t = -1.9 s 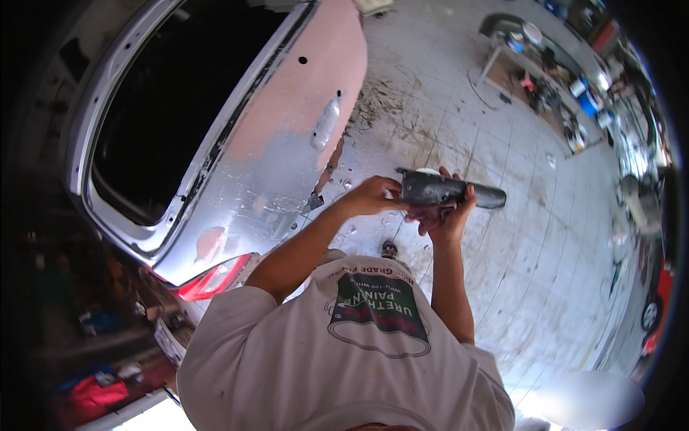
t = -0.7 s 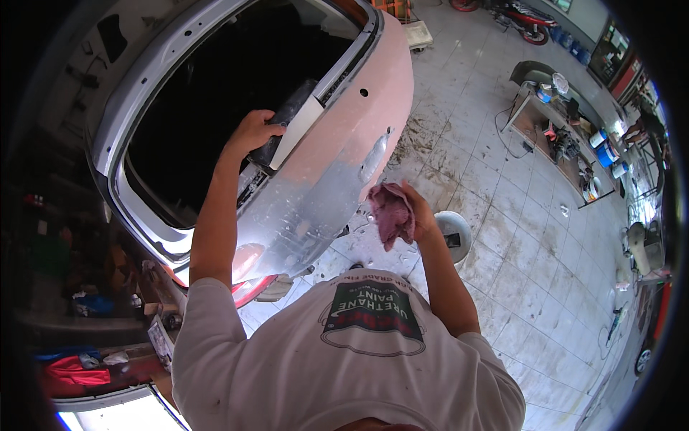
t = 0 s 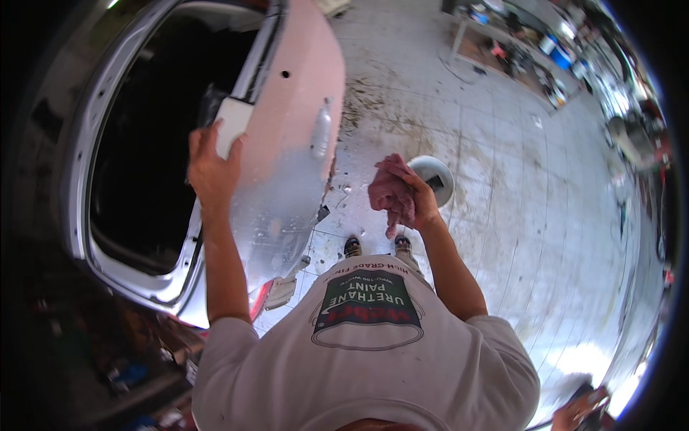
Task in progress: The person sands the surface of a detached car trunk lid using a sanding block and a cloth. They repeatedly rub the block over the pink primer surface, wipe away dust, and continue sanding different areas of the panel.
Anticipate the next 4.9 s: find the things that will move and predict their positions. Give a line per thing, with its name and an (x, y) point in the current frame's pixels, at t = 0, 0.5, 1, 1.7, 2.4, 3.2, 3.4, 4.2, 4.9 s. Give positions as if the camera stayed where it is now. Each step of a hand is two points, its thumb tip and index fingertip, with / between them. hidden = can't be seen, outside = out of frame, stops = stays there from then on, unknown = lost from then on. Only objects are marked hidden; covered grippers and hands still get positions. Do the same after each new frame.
white sanding block with black sandpaper: (228, 124) (210, 144) stops
pink cloth: (392, 192) (389, 196) (407, 195) (422, 197) (471, 161) (465, 149) (473, 143) (457, 151) (470, 148)
small white soap bar: hidden hidden hidden (426, 244) hidden hidden hidden hidden (310, 27)
left hand: (245, 141)/(224, 121) (392, 182)/(392, 177) (408, 193)/(406, 186) (424, 200)/(423, 195) (470, 154)/(471, 138) (463, 121)/(455, 114) (469, 127)/(462, 110) (450, 126)/(449, 114) (309, 30)/(310, 25)
right hand: (403, 174)/(383, 163) (454, 203)/(435, 199) (408, 394)/(401, 398) (428, 235)/(427, 231) (441, 152)/(444, 140) (469, 115)/(454, 119) (472, 114)/(455, 118) (455, 119)/(442, 115) (485, 122)/(473, 116)

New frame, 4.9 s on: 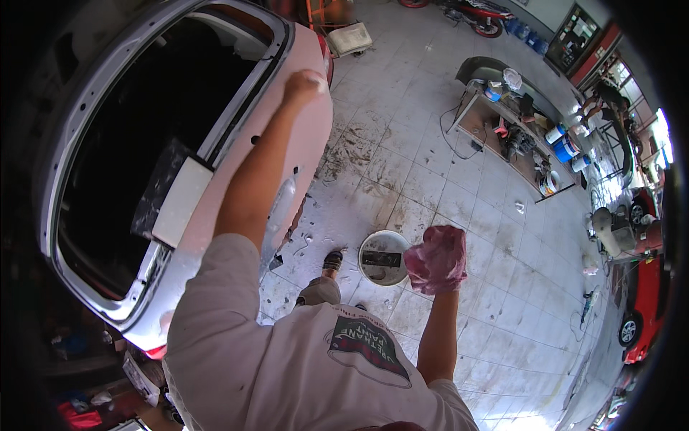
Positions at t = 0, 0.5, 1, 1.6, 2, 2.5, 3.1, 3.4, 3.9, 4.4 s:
white sanding block with black sandpaper: (177, 199) (177, 199) (177, 199) (177, 199) (177, 199) (192, 204) (298, 227) (314, 237) (310, 241) (278, 253)
pink cloth: (436, 259) (425, 267) (384, 187) (216, 251) (202, 269) (204, 274) (254, 260) (270, 267) (279, 274) (254, 280)
small white soap bar: (319, 83) (299, 46) (294, 53) stops
left hand: (318, 85)/(322, 79) (299, 41)/(295, 36) (345, 159)/(376, 170) (224, 259)/(215, 238) (210, 274)/(195, 256) (212, 279)/(199, 260) (259, 246)/(258, 228) (275, 256)/(276, 237) (288, 273)/(287, 241) (253, 271)/(266, 256)
right hand: (462, 235)/(451, 227) (434, 250)/(439, 254) (398, 166)/(395, 158) (246, 218)/(221, 180) (189, 181)/(141, 159) (218, 191)/(212, 175) (311, 219)/(310, 211) (323, 227)/(316, 221) (318, 226)/(304, 221) (292, 227)/(305, 215)

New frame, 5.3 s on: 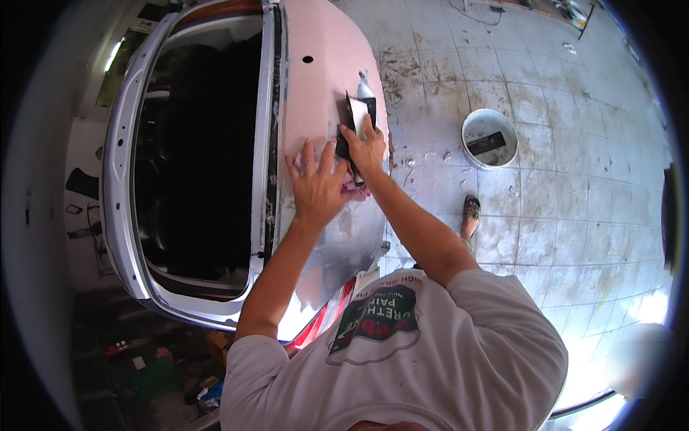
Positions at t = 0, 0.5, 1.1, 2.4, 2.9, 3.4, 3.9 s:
white sanding block with black sandpaper: (357, 135) (362, 134) (361, 93) (364, 85) (368, 88) (360, 103) (353, 128)
pink cloth: (350, 185) (313, 146) (304, 87) (316, 74) (315, 75) (310, 77) (302, 82)
left hand: (344, 178)/(343, 163) (326, 164)/(329, 140) (307, 93)/(305, 77) (313, 63)/(307, 48) (311, 63)/(304, 49) (308, 65)/(303, 52) (302, 69)/(297, 57)
right hand: (343, 129)/(372, 120) (341, 130)/(362, 116) (350, 79)/(360, 71) (361, 77)/(369, 73) (366, 74)/(373, 74) (356, 100)/(361, 86) (349, 130)/(354, 109)

